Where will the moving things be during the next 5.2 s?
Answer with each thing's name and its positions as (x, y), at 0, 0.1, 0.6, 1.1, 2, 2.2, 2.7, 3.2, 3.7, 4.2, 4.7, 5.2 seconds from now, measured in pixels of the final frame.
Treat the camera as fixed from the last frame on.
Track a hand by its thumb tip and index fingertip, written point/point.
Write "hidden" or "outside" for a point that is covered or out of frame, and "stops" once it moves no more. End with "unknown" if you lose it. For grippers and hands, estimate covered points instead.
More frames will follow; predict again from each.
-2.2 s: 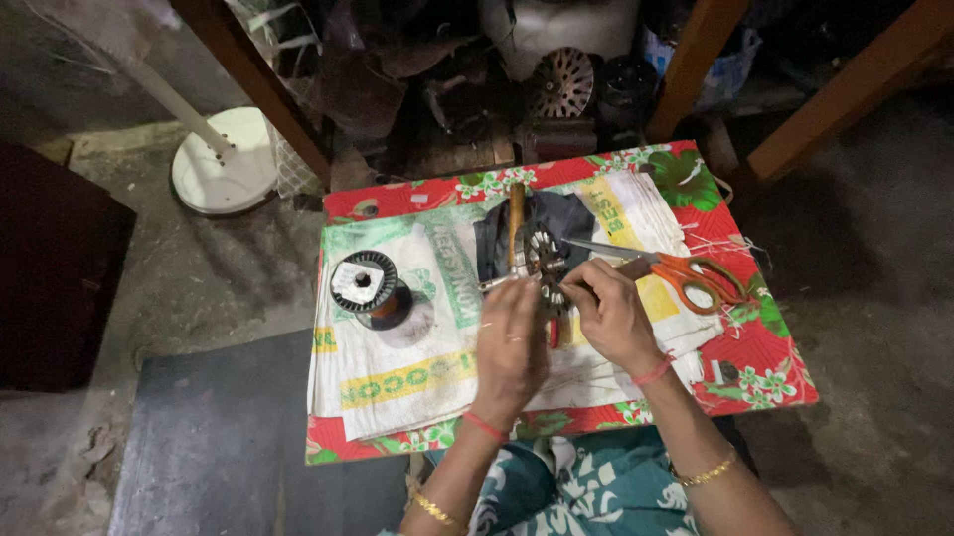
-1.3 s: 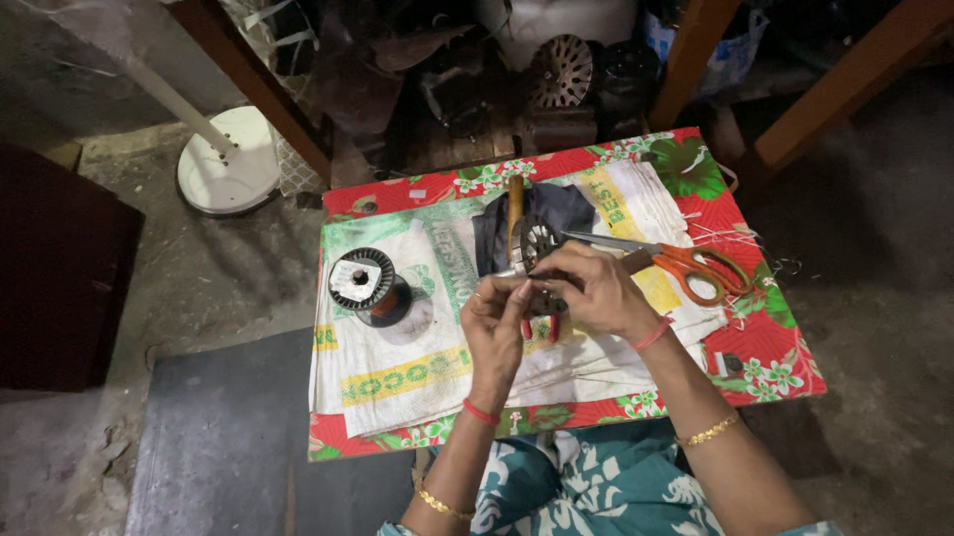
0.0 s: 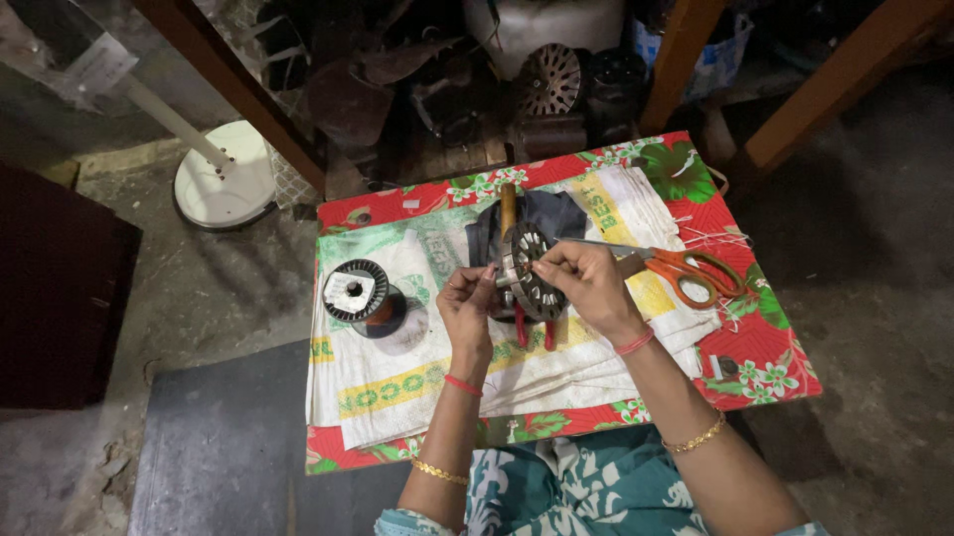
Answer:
thin winding wire strand: (514, 270) (514, 268) (518, 263) (547, 254) (572, 279) (573, 275) (571, 308) (560, 307) (561, 310) (562, 313) (564, 316) (559, 307)
left hand: (489, 270)/(493, 277) (489, 270)/(493, 278) (490, 269)/(492, 275) (501, 275)/(502, 275) (527, 319)/(526, 300) (535, 327)/(532, 298) (538, 330)/(534, 310) (536, 330)/(532, 317) (535, 329)/(531, 314) (543, 331)/(537, 317) (403, 364)/(419, 366) (447, 333)/(411, 305)
right hand: (540, 269)/(540, 275) (540, 264)/(538, 270) (538, 255)/(539, 260) (559, 259)/(559, 263) (598, 292)/(589, 298) (600, 287)/(595, 291) (575, 317)/(573, 288) (566, 308)/(566, 310) (570, 300)/(571, 309) (566, 311)/(570, 318) (582, 310)/(576, 317) (567, 308)/(567, 314)

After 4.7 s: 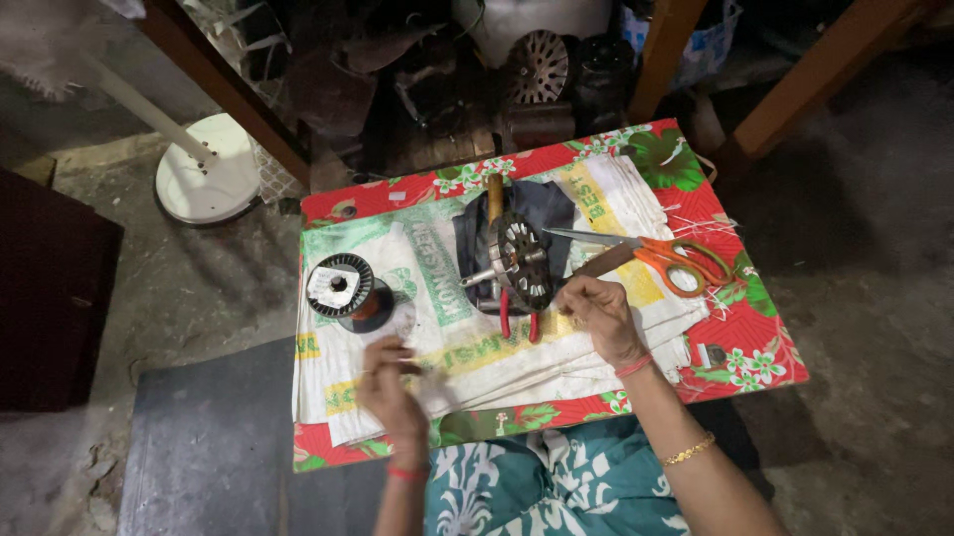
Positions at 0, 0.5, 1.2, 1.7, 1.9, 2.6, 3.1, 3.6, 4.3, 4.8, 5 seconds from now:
thin winding wire strand: (552, 304) (547, 295) hidden hidden hidden (501, 267) (490, 273) (495, 268) (503, 258) (498, 252) (495, 247)
left hand: (390, 357)/(406, 358) (433, 324)/(395, 297) (470, 370)/(430, 312) (403, 313)/(375, 284) (478, 321)/(501, 267) (485, 278)/(486, 277) (473, 271)/(476, 274) (474, 259)/(474, 263) (491, 263)/(489, 265) (490, 260)/(490, 260) (484, 253)/(485, 253)
right hand: (570, 297)/(564, 305) (555, 295)/(555, 301) (528, 281)/(523, 260) (529, 313)/(521, 305) (518, 318)/(512, 312) (525, 267)/(518, 256) (516, 274)/(511, 264) (524, 272)/(523, 264) (517, 258)/(508, 220) (507, 227)/(503, 225) (522, 220)/(519, 227)

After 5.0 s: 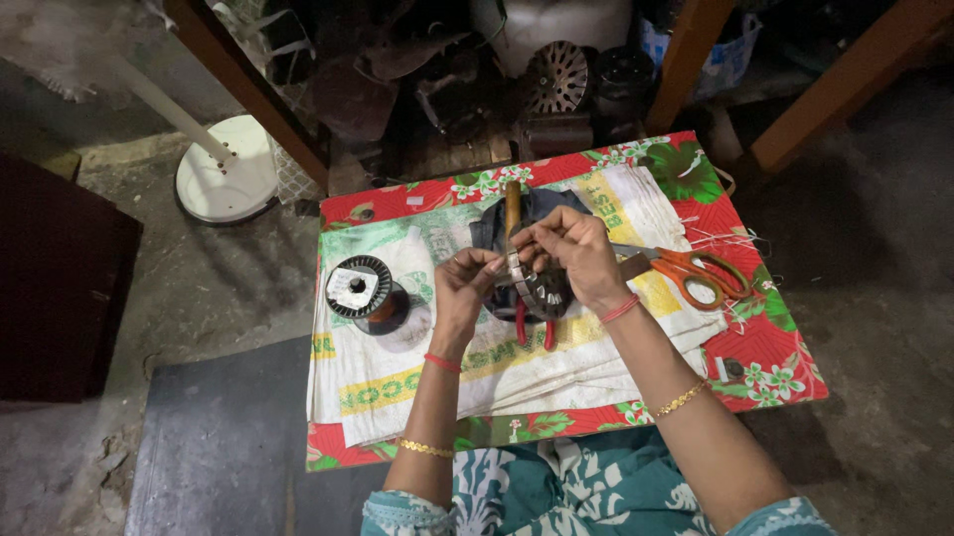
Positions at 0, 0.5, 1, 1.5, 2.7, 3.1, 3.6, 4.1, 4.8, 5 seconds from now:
round slotted metal fan stator with shaft: (537, 274) (538, 270) (538, 269) (537, 270) (537, 269) (537, 260) (532, 255) stops
thin winding wire strand: (511, 255) (523, 264) (549, 303) (488, 290) (518, 275) (473, 303) hidden hidden (411, 289) (505, 398)
left hand: (499, 261)/(501, 261) (515, 272)/(516, 271) (524, 323)/(517, 337) (420, 274)/(426, 284) (486, 276)/(478, 278) (459, 293)/(464, 301) (422, 330)/(421, 352) (299, 289)/(282, 293) (433, 296)/(431, 298) (509, 410)/(510, 403)
right hand: (539, 229)/(537, 236) (545, 245)/(548, 252) (575, 282)/(585, 277) (545, 281)/(544, 270) (554, 267)/(549, 259) (501, 298)/(493, 286) (478, 309)/(501, 304) stops

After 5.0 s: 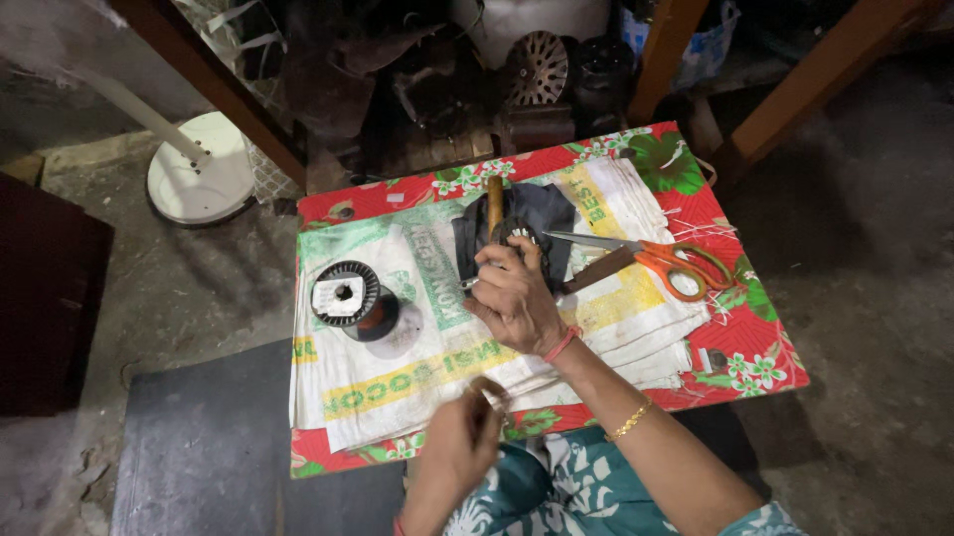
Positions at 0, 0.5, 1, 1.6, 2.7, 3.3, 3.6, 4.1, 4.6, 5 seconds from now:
round slotted metal fan stator with shaft: (516, 252) (518, 254) (516, 258) (517, 265) (517, 264) (521, 265) stops
thin winding wire strand: (493, 398) (433, 380) (359, 358) (492, 298) (529, 259) (563, 261) (550, 262) (530, 264) (512, 266) (494, 254)
left hand: (498, 409)/(499, 402) (474, 398)/(479, 364) (329, 386)/(340, 362) (474, 307)/(501, 282) (479, 258)/(483, 258) (489, 269)/(491, 260) (490, 269)/(495, 259) stops
right hand: (463, 307)/(484, 301) (465, 308)/(486, 305) (466, 308)/(483, 304) (469, 343)/(466, 329) (561, 216)/(548, 247) (585, 231)/(579, 259) (580, 280)/(545, 251) (596, 206)/(551, 249) (524, 269)/(532, 258) (501, 240)/(509, 235)

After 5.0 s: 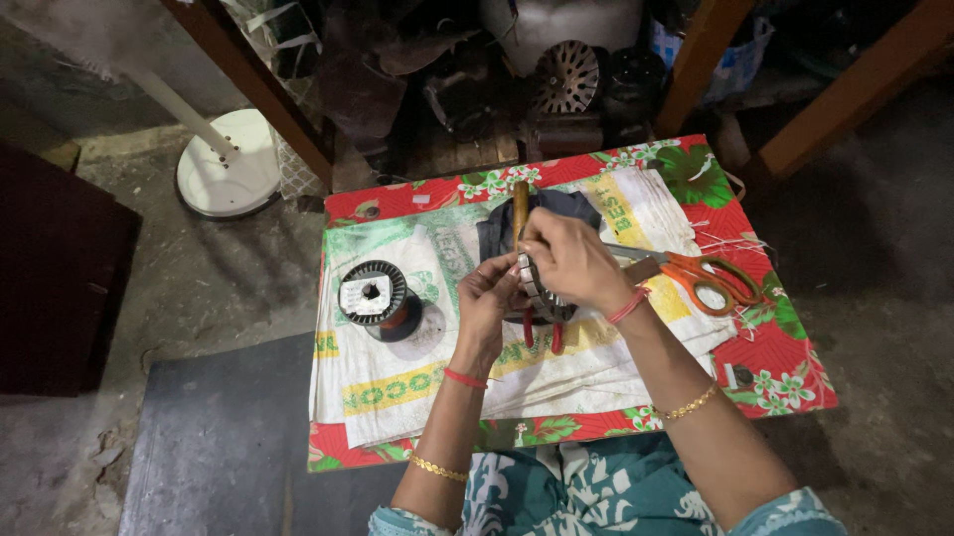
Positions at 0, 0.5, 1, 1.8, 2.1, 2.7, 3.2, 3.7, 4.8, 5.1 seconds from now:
thin winding wire strand: (519, 256) (523, 263) (533, 282) (525, 276) (565, 291) (572, 310) (565, 308) (532, 272) hidden hidden
left hand: (516, 269)/(522, 259) (514, 274)/(517, 273) (519, 298)/(519, 302) (502, 288)/(515, 279) (557, 295)/(567, 292) (579, 324)/(585, 314) (566, 326)/(570, 315) (530, 297)/(515, 279) (541, 293)/(519, 266) (542, 295)/(521, 266)
right hand: (527, 242)/(535, 237) (530, 262)/(542, 256) (554, 289)/(548, 267) (558, 271)/(552, 248) (552, 292)/(538, 267) (548, 251)/(550, 247) (542, 270)/(547, 255) (545, 266)/(546, 256) (552, 275)/(551, 264) (554, 266)/(551, 269)

